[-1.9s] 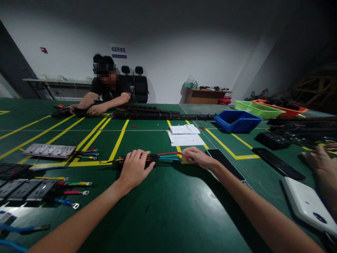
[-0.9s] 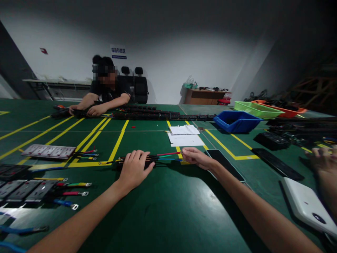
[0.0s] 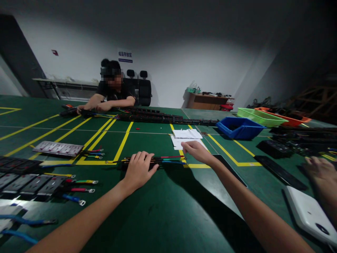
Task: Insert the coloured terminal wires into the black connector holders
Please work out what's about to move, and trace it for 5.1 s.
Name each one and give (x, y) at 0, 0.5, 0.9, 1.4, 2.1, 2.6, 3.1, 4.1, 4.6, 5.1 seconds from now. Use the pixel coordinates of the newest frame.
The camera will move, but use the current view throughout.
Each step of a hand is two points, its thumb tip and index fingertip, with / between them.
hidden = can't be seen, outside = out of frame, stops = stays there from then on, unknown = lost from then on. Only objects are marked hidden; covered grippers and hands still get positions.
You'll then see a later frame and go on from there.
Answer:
right hand: (180, 143)/(185, 154) (163, 155)/(164, 158) (161, 155)/(161, 158) (161, 154)/(161, 158) (160, 155)/(161, 157) (161, 157)/(165, 161) (161, 157)/(164, 161) (161, 157)/(164, 163) (160, 161)/(158, 154) (160, 161)/(158, 154)

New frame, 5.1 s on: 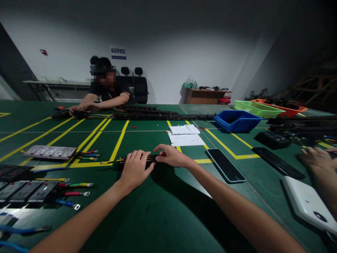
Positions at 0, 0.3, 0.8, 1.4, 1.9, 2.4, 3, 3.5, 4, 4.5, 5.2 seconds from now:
bunch of coloured terminal wires: (163, 157) (163, 158) (163, 157) (164, 157) (164, 157) (169, 158) stops
right hand: (157, 159)/(154, 152) (158, 154)/(158, 155) (158, 154)/(158, 157) (158, 160)/(155, 151) (157, 159)/(155, 151) (183, 152)/(184, 154) (184, 157)/(187, 159) (182, 155)/(183, 155) (183, 154)/(183, 154) (184, 155)/(182, 152) (181, 150)/(183, 155)

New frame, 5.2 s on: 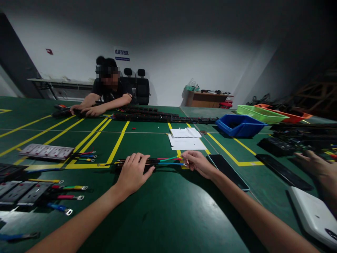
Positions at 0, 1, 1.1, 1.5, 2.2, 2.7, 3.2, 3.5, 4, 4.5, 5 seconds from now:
right hand: (182, 154)/(183, 159) (183, 159)/(183, 158) (183, 160)/(183, 158) (184, 159)/(182, 156) (185, 157)/(185, 154) stops

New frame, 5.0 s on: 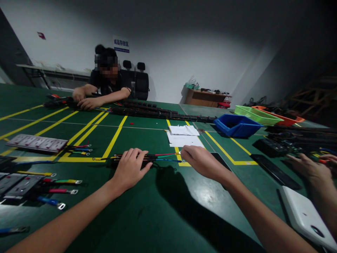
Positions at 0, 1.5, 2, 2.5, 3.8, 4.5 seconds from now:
right hand: (183, 153)/(187, 160) (183, 154)/(186, 159) (182, 152)/(186, 158) (182, 155)/(185, 160) (183, 161)/(186, 165) (181, 155)/(182, 157)

